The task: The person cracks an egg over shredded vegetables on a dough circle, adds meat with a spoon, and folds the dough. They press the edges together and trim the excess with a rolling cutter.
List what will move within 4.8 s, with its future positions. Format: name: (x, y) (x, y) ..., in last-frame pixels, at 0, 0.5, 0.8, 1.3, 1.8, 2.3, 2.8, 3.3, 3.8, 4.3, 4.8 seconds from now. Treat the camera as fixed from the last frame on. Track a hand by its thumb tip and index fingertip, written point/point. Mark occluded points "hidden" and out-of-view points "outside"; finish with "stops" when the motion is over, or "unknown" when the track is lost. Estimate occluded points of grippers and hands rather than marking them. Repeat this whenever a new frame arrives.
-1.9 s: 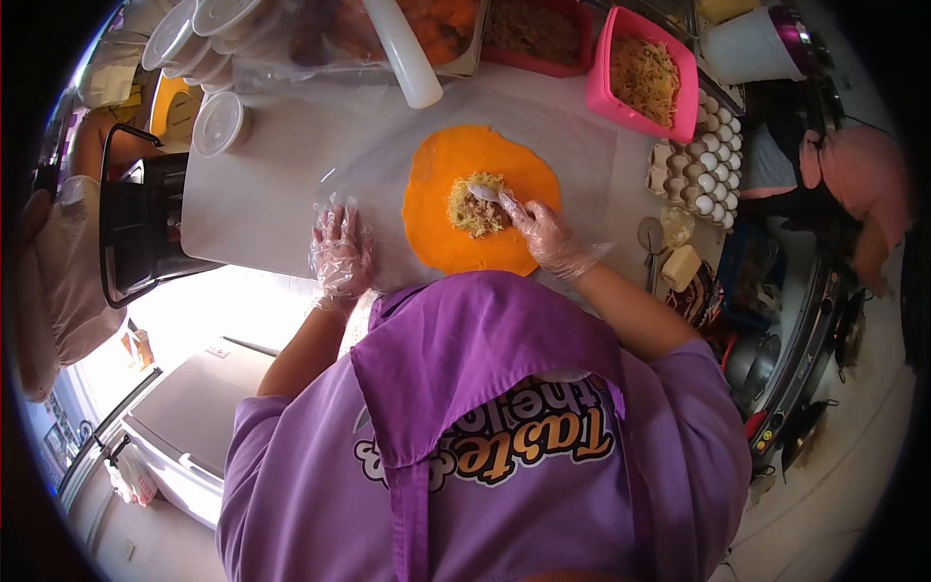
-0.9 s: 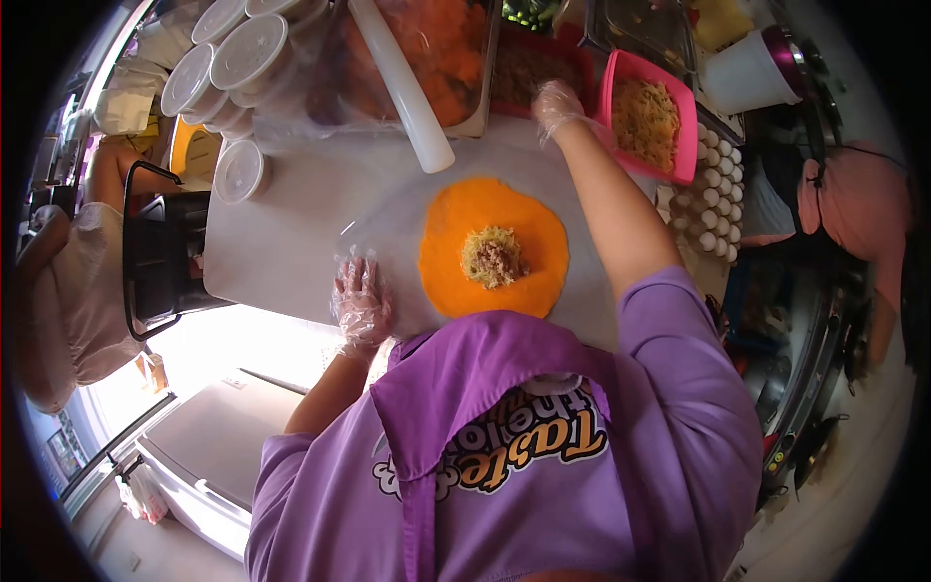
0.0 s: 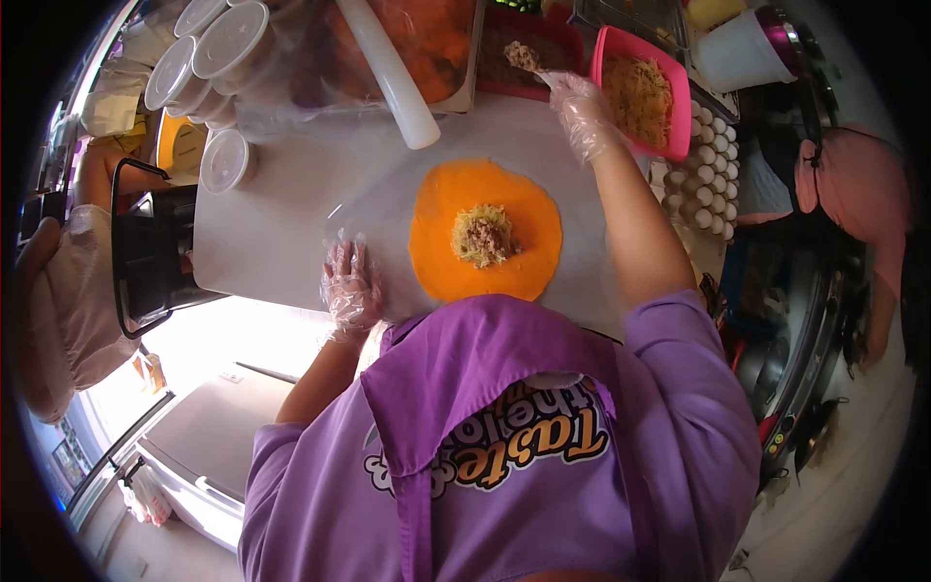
white plastic spoon: (538, 70) (515, 223) (500, 220) (495, 243) (543, 84) (527, 61) (538, 61) (517, 210) (506, 228) (539, 77) (549, 77)
right hand: (552, 89)/(542, 86) (528, 238)/(516, 221) (533, 256)/(510, 224) (537, 265)/(508, 237) (556, 117)/(552, 99) (531, 73)/(527, 68) (551, 63)/(541, 69) (539, 216)/(527, 211) (534, 246)/(519, 229) (543, 93)/(549, 85) (466, 199)/(466, 200)

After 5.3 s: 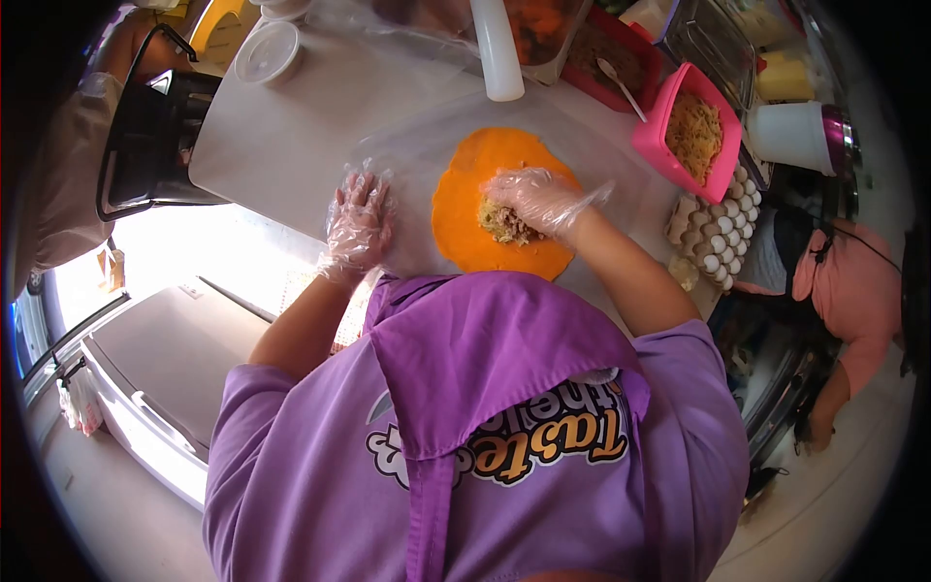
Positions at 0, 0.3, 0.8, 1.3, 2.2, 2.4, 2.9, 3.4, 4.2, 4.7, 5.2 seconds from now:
left hand: (386, 213)/(385, 179) (386, 212)/(384, 179) (385, 212)/(384, 181) (388, 214)/(384, 178) (389, 215)/(386, 182) (389, 214)/(387, 183) (409, 193)/(414, 156) (416, 125)/(400, 84) (433, 267)/(443, 221) (415, 289)/(440, 260) (425, 292)/(448, 266)
right hand: (496, 187)/(495, 187) (502, 171)/(500, 172) (486, 210)/(492, 209) (523, 188)/(516, 175) (543, 232)/(547, 218) (522, 219)/(527, 205) (613, 265)/(625, 244) (670, 332)/(694, 330) (558, 271)/(583, 244) (516, 246)/(550, 223) (526, 226)/(563, 193)

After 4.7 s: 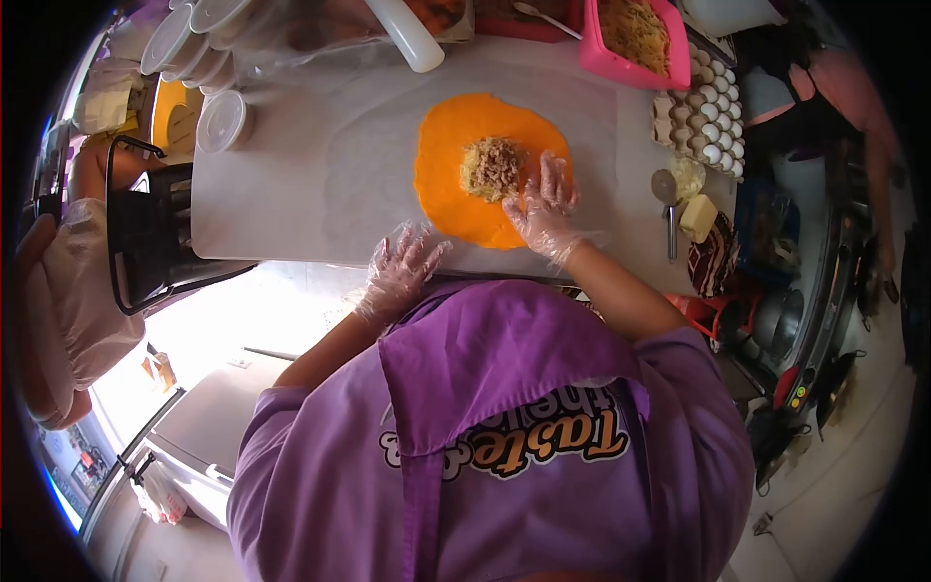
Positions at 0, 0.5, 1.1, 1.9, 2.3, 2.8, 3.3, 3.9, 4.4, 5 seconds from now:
left hand: (429, 276)/(441, 239) (436, 272)/(449, 240) (481, 199)/(467, 132) (486, 205)/(480, 126) (494, 196)/(481, 127) (498, 201)/(478, 127) (407, 152)/(448, 129) (422, 143)/(507, 151) (425, 130)/(484, 126) (512, 128)/(557, 144)
right hand: (509, 200)/(534, 167) (510, 177)/(532, 133) (485, 203)/(482, 125) (491, 200)/(479, 128) (492, 196)/(478, 130) (496, 197)/(486, 137) (546, 181)/(539, 166) (493, 191)/(488, 151) (706, 216)/(719, 199) (688, 264)/(705, 263)

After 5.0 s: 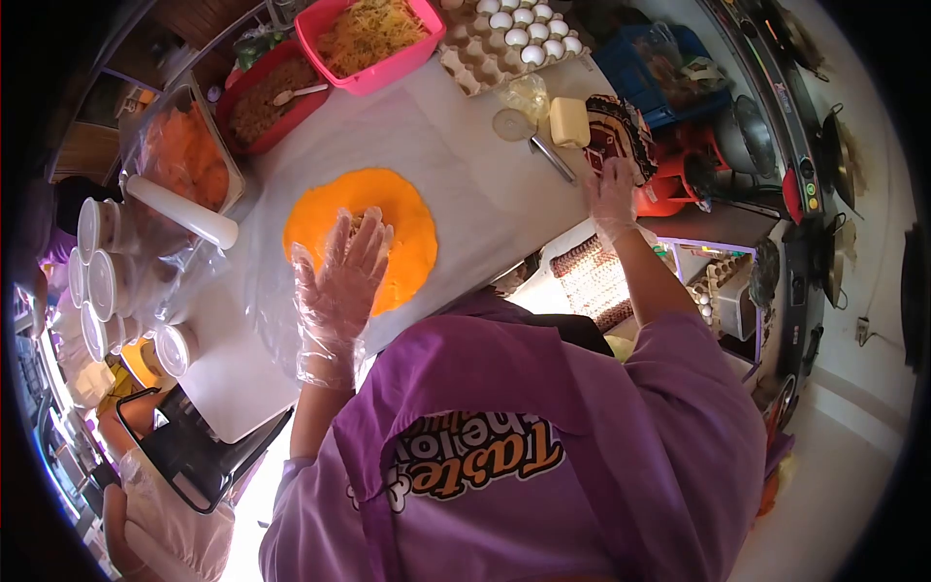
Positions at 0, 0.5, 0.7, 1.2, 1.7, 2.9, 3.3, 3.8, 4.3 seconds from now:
orange dough circle: (361, 240) (361, 240) (361, 240) (361, 240) (361, 240) (340, 231) (339, 224) (335, 214) (332, 208)
clear plastic sheet: (361, 237) (361, 237) (361, 237) (351, 250) (348, 248) (328, 249) (322, 232) (321, 222) (322, 212)
left hand: (290, 249)/(348, 211) (318, 306)/(299, 275) (366, 365)/(341, 322) (361, 357)/(335, 327) (345, 349)/(338, 325) (247, 306)/(244, 293) (214, 328)/(226, 323) (349, 262)/(319, 219) (338, 235)/(306, 194)
right hand: (594, 171)/(612, 156) (463, 240)/(442, 212) (459, 300)/(422, 274) (420, 274)/(406, 264) (394, 297)/(371, 275) (349, 258)/(356, 252) (340, 234)/(347, 221) (317, 202)/(318, 196) (302, 176)/(300, 158)

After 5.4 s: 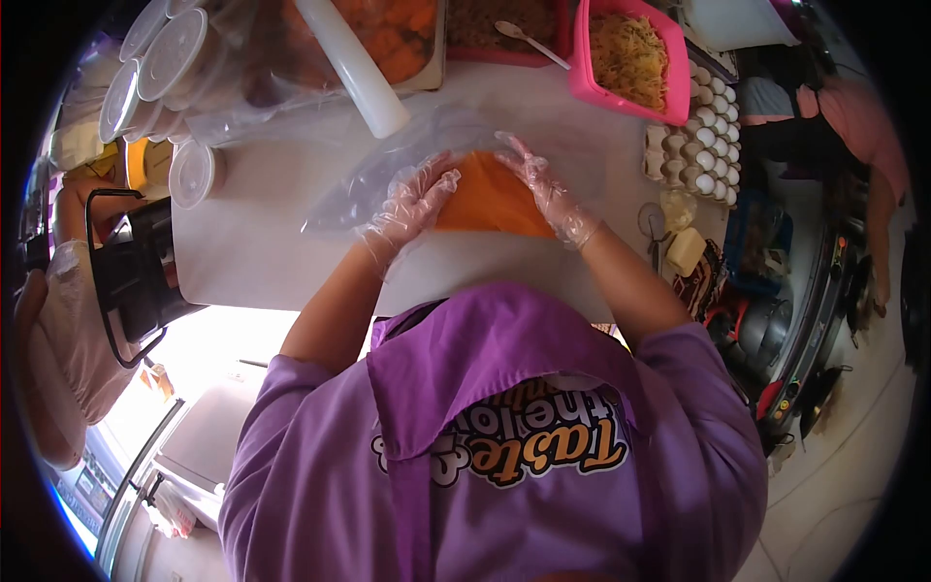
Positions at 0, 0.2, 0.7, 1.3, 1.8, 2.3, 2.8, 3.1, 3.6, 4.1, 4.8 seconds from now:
clear plastic sheet: (465, 175) (467, 174) (468, 172) (457, 166) (458, 175) (461, 249) (469, 226) stops
left hand: (461, 190)/(453, 153) (498, 204)/(504, 166) (488, 181)/(482, 158) (485, 227)/(507, 205) (484, 233)/(508, 207) (350, 293)/(342, 259) (390, 315)/(370, 320) (464, 317)/(473, 295) (448, 263)/(459, 220) (481, 228)/(486, 164) (444, 240)/(425, 190)
right hand: (523, 169)/(492, 155) (489, 193)/(495, 145) (496, 166)/(490, 142) (513, 110)/(515, 101) (527, 141)/(522, 134) (547, 335)/(524, 308) (540, 308)/(518, 286) (526, 258)/(511, 236) (499, 228)/(496, 188) (478, 213)/(480, 160) (632, 234)/(644, 212)

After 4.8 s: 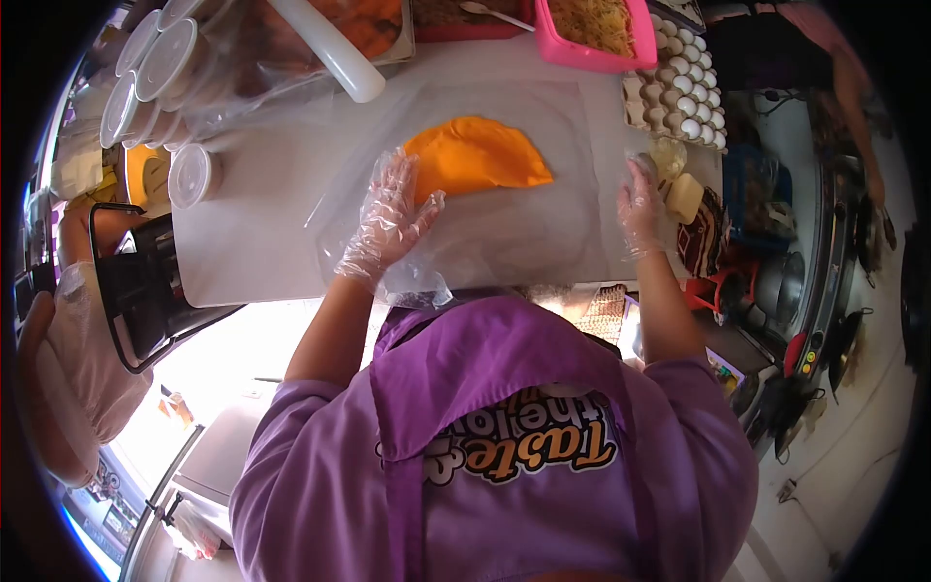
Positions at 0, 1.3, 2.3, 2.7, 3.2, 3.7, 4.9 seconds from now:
orange dough circle: (473, 157) (470, 156) (467, 153) (463, 153) (459, 157) (454, 161) (442, 171)
metal rolling cutter: (647, 180) (566, 191) (535, 176) (529, 161) (516, 139) (476, 121) (429, 114)
left hand: (434, 205)/(410, 158) (434, 217)/(413, 164) (436, 209)/(415, 163) (434, 215)/(413, 164) (434, 213)/(411, 164) (431, 209)/(406, 165) (393, 214)/(357, 169)
right hand: (625, 183)/(632, 159) (560, 195)/(572, 178) (534, 189)/(547, 173) (533, 175)/(542, 162) (524, 147)/(525, 130) (482, 124)/(483, 115) (431, 132)/(401, 130)

